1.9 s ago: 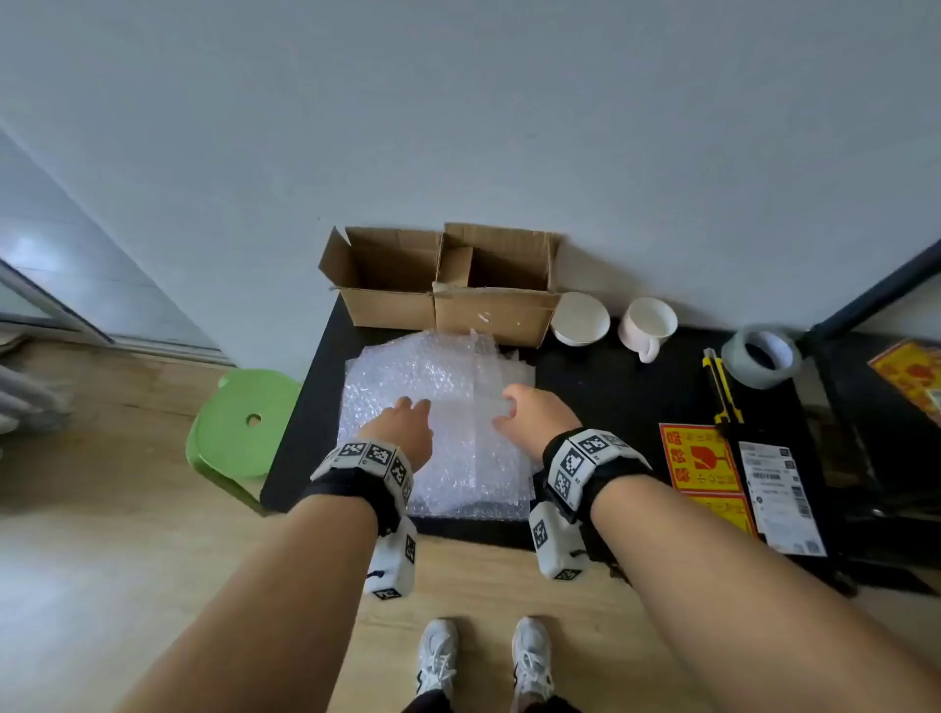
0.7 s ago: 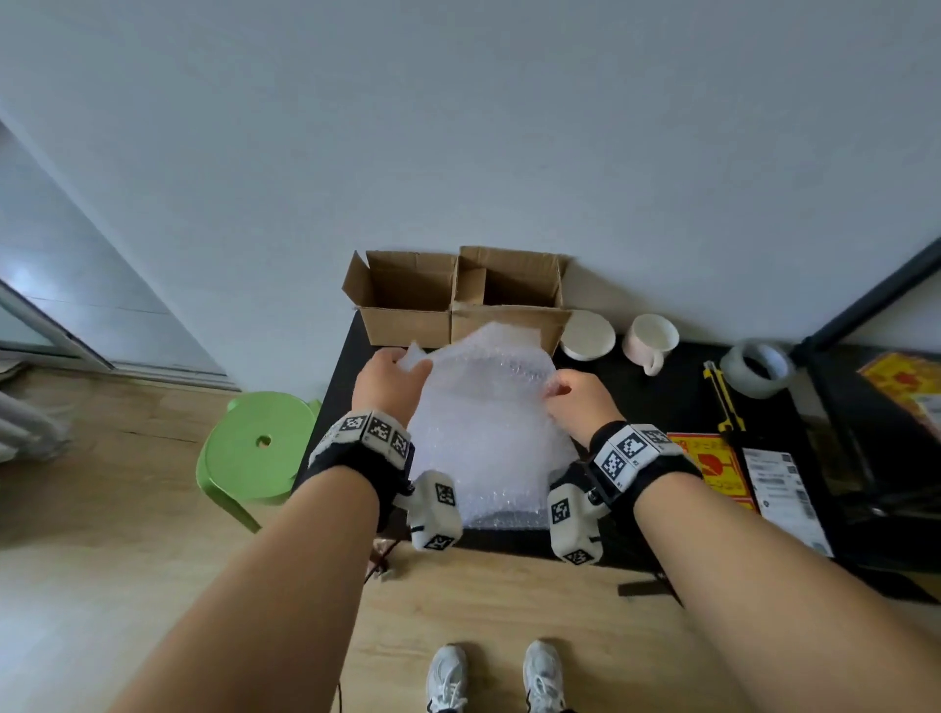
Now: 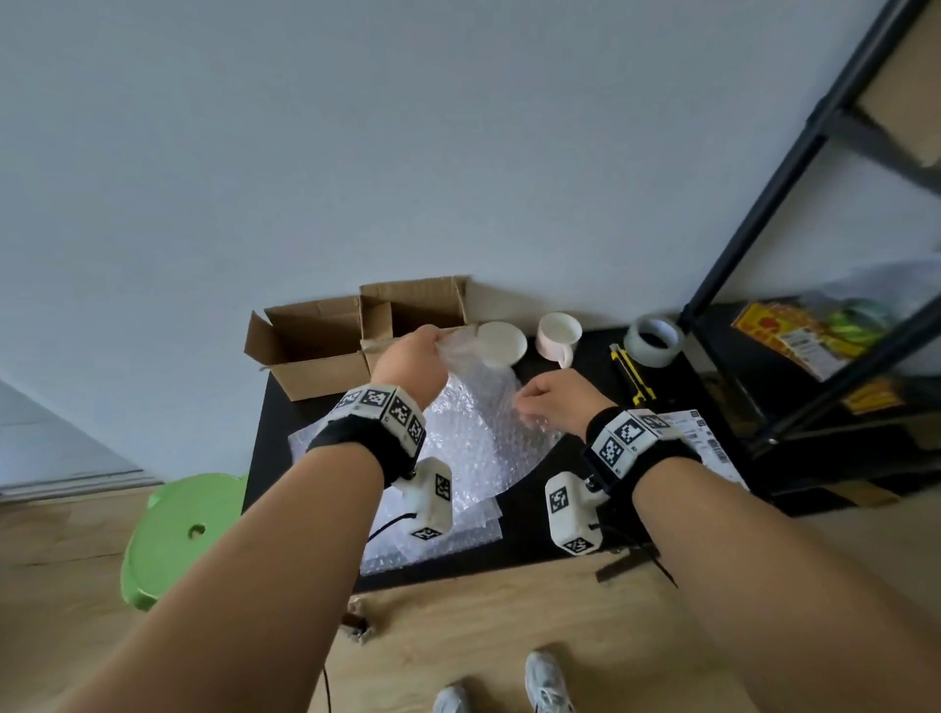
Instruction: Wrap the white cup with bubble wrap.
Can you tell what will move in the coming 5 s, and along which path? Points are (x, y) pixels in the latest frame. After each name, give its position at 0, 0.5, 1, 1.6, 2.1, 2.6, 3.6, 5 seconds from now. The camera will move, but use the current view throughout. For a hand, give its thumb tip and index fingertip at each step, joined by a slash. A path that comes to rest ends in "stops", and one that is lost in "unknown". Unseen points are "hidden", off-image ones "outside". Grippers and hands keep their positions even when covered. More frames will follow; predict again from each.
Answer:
bubble wrap sheet: (482, 415) (515, 431) (519, 419) (515, 413) (518, 421) (533, 438) (547, 402) (564, 349)
small white bowl-shaped cup: (500, 344) (500, 344) (500, 344) (500, 344) (520, 340) (536, 398) (561, 403) (577, 370)
left hand: (425, 358)/(439, 344) (531, 389)/(474, 381) (486, 385)/(480, 395) (485, 383)/(485, 397) (484, 393)/(498, 413) (485, 387)/(488, 397) (541, 379)/(509, 332) (549, 320)/(545, 332)
right hand: (517, 406)/(517, 414) (527, 435)/(544, 432) (548, 379)/(554, 396) (509, 355)/(508, 373) (541, 348)/(537, 351) (551, 387)/(558, 400) (578, 375)/(573, 376) (572, 331)/(565, 339)

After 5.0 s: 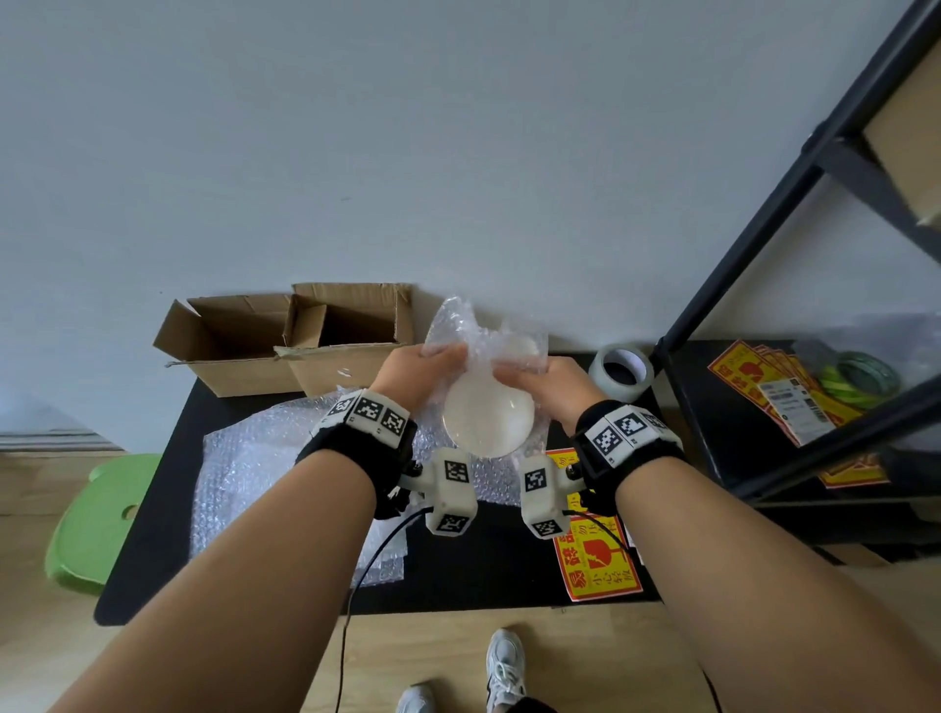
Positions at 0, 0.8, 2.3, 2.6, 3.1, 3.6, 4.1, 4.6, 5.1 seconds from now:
bubble wrap sheet: (482, 385) (483, 375) (473, 358) (473, 359) (496, 392) (488, 394) (483, 414) (491, 400) (491, 427)
small white bowl-shaped cup: (488, 413) (485, 440) (490, 417) (493, 423) (510, 420) (502, 412) (492, 394) (500, 397) (496, 426)
left hand: (467, 351)/(466, 362) (436, 327)/(440, 356) (466, 340)/(466, 351) (466, 334)/(419, 326) (522, 392)/(491, 352) (494, 407)/(476, 393) (487, 387)/(470, 386) (479, 412)/(480, 364) (469, 450)/(495, 398)
right hand: (486, 369)/(492, 371) (500, 370)/(500, 380) (491, 365)/(492, 373) (494, 375)/(498, 365) (503, 361)/(505, 360) (514, 350)/(519, 345) (527, 401)/(520, 374) (524, 388)/(538, 374) (508, 393)/(501, 419)

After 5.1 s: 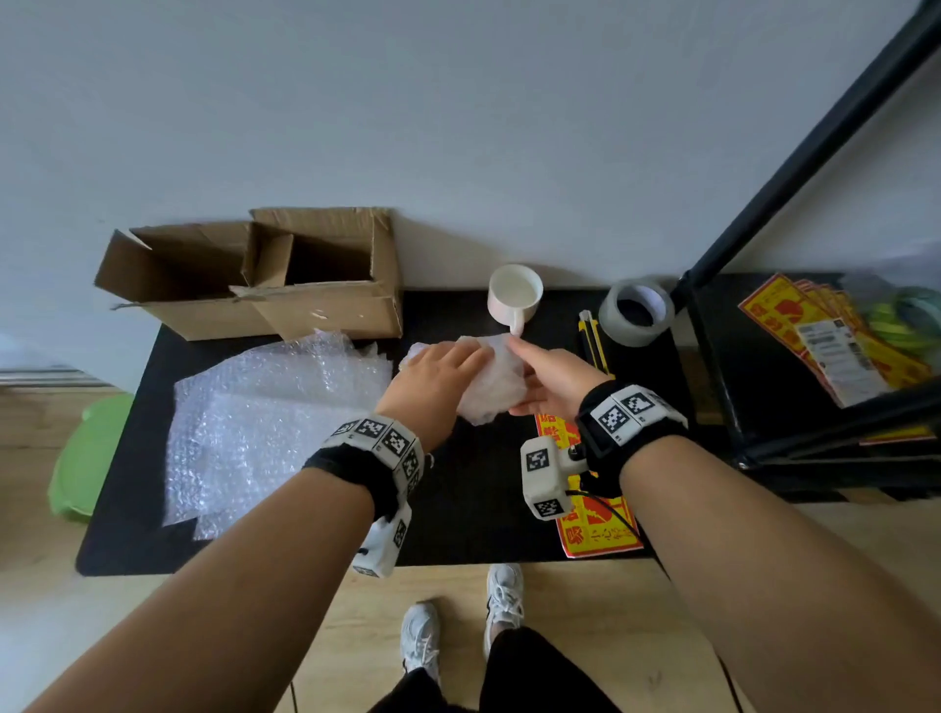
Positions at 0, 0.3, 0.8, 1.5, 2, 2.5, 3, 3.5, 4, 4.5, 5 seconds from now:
bubble wrap sheet: (482, 379) (471, 396) (478, 398) (488, 389) (489, 388) (480, 399) (479, 429) stops
small white bowl-shaped cup: (488, 378) (478, 401) (486, 398) (492, 384) (491, 383) (481, 390) stops
roll of clear tape: (635, 312) (635, 312) (635, 312) (638, 309) (625, 293) (568, 337) (509, 380) (516, 406) (545, 380) stops
left hand: (458, 404)/(488, 345) (436, 423)/(481, 369) (468, 409)/(484, 380) (485, 383)/(487, 369) (473, 375)/(485, 365) (445, 373)/(470, 367) (498, 339)/(497, 357) (498, 335)/(499, 360) (536, 346)/(533, 334) (526, 324)/(518, 326) (521, 359)/(513, 336)
right hand: (503, 339)/(496, 368) (490, 376)/(497, 371) (536, 365)/(527, 355) (624, 335)/(626, 329) (618, 310)/(613, 310) (566, 335)/(558, 339) (532, 367)/(512, 357) (530, 360)/(516, 361) (551, 335)/(533, 337) (548, 344)/(531, 344) (549, 348)/(535, 342)

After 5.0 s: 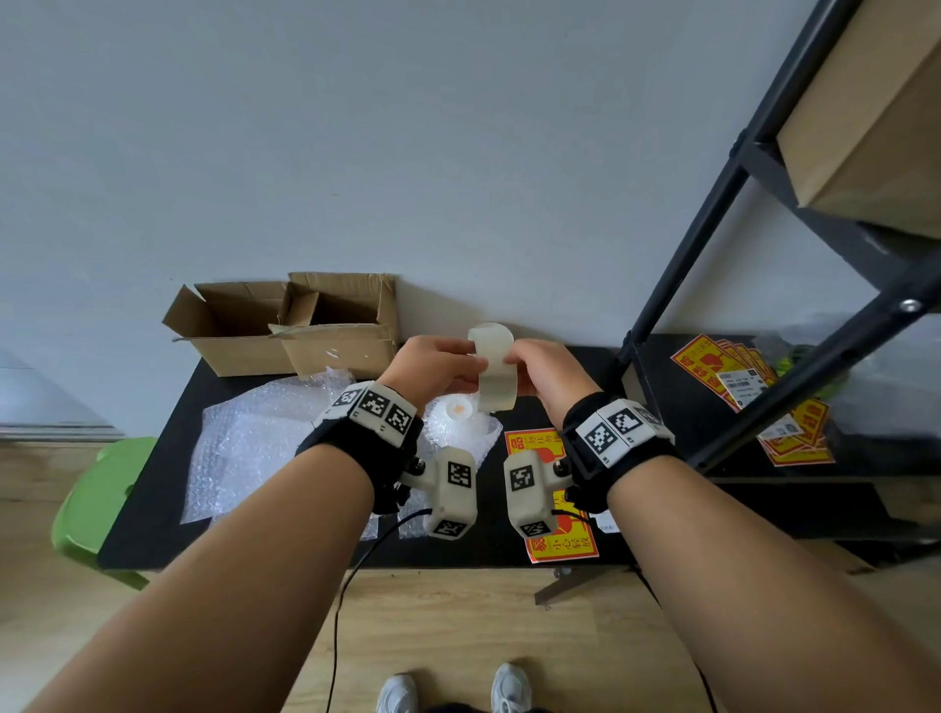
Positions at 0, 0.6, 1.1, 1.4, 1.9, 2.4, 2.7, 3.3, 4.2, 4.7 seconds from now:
roll of clear tape: (494, 369) (484, 363) (491, 361) (489, 361) (492, 362) (494, 376) (494, 379) (496, 388) (496, 399) (506, 417)
left hand: (483, 366)/(480, 355) (475, 343)/(470, 343) (484, 351)/(481, 342) (476, 340)/(473, 346) (479, 367)/(475, 340) (479, 359)/(471, 343) (473, 360)/(469, 347) (477, 368)/(478, 363) (465, 360)/(469, 365) (462, 365)/(462, 371)
right hand: (504, 360)/(496, 360) (496, 359)/(481, 363) (501, 351)/(492, 358) (497, 358)/(491, 364) (501, 357)/(491, 356) (503, 377)/(489, 370) (506, 386)/(485, 380) (492, 387)/(480, 373) (489, 395)/(478, 378) (490, 375)/(501, 372)

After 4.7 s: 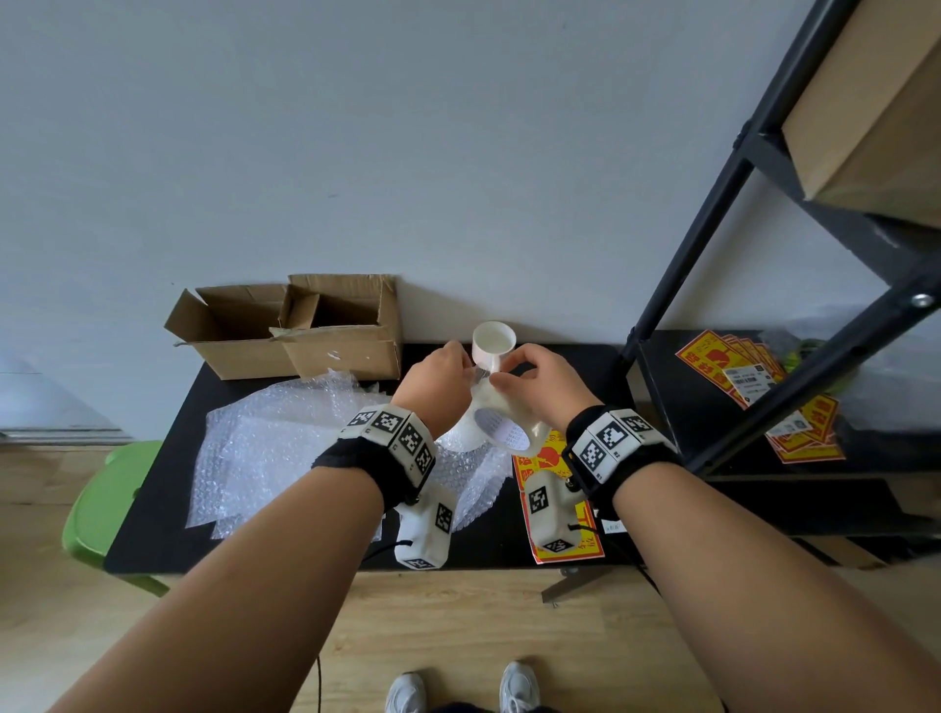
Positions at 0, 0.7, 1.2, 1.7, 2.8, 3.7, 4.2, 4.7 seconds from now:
bubble wrap sheet: (466, 463) (466, 463) (466, 463) (466, 463) (466, 463) (430, 434) (425, 415) (442, 400)
small white bowl-shaped cup: (462, 431) (462, 431) (462, 431) (462, 431) (462, 431) (462, 431) (462, 431) (452, 414)
roll of clear tape: (507, 419) (521, 440) (539, 446) (540, 422) (556, 422) stops
left hand: (463, 366)/(463, 373) (464, 366)/(466, 371) (429, 413)/(434, 415) (457, 431)/(459, 423) (440, 421)/(450, 415) (402, 440)/(403, 445) (397, 475)/(400, 463) (409, 407)/(412, 416)
right hand: (491, 376)/(502, 373) (494, 390)/(494, 396) (523, 395)/(523, 406) (539, 406)/(540, 381) (528, 438)/(524, 408) (478, 430)/(485, 435) (477, 401)/(487, 392) (478, 405)/(465, 408)

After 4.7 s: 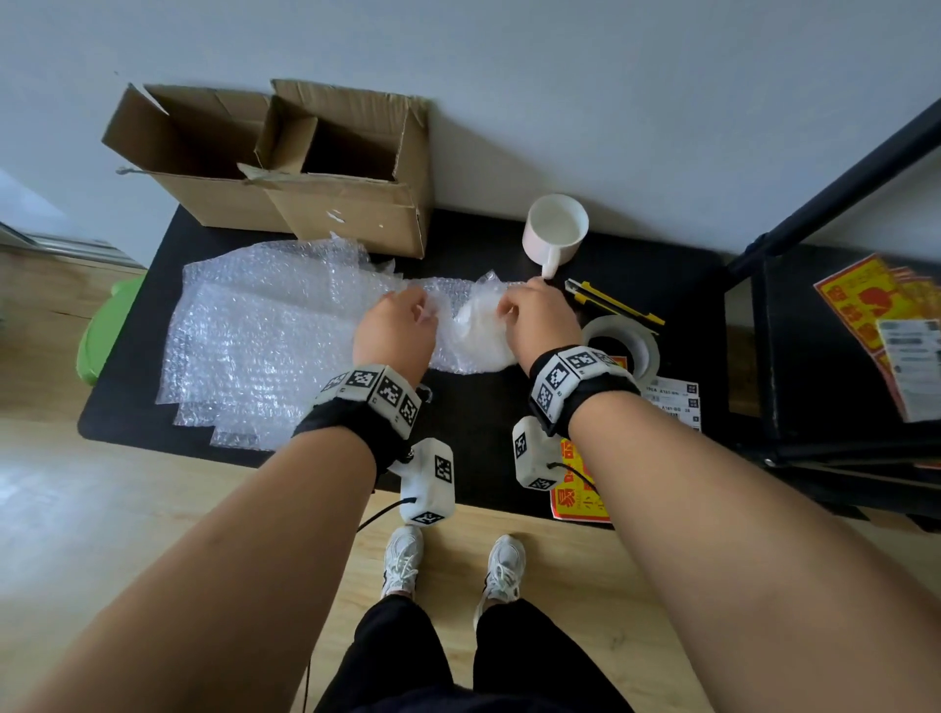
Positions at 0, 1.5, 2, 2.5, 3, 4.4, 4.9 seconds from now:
bubble wrap sheet: (466, 323) (506, 323) (510, 324) (512, 324) (490, 329) (498, 330) (502, 331)
small white bowl-shaped cup: (482, 319) (513, 323) (517, 326) (518, 325) (499, 330) (508, 327) (509, 328)
roll of clear tape: (619, 350) (619, 350) (617, 345) (568, 277) (535, 296) (546, 321) (555, 329)
left hand: (426, 308)/(428, 320) (503, 314)/(516, 296) (505, 311)/(517, 293) (506, 307)/(515, 294) (498, 247)/(503, 285) (464, 276)/(477, 285) (464, 276)/(467, 296)
right hand: (519, 316)/(501, 315) (573, 307)/(577, 297) (589, 365)/(587, 361) (576, 260)/(590, 275) (541, 285)/(539, 293) (533, 286)/(556, 294) (531, 298)/(557, 300)

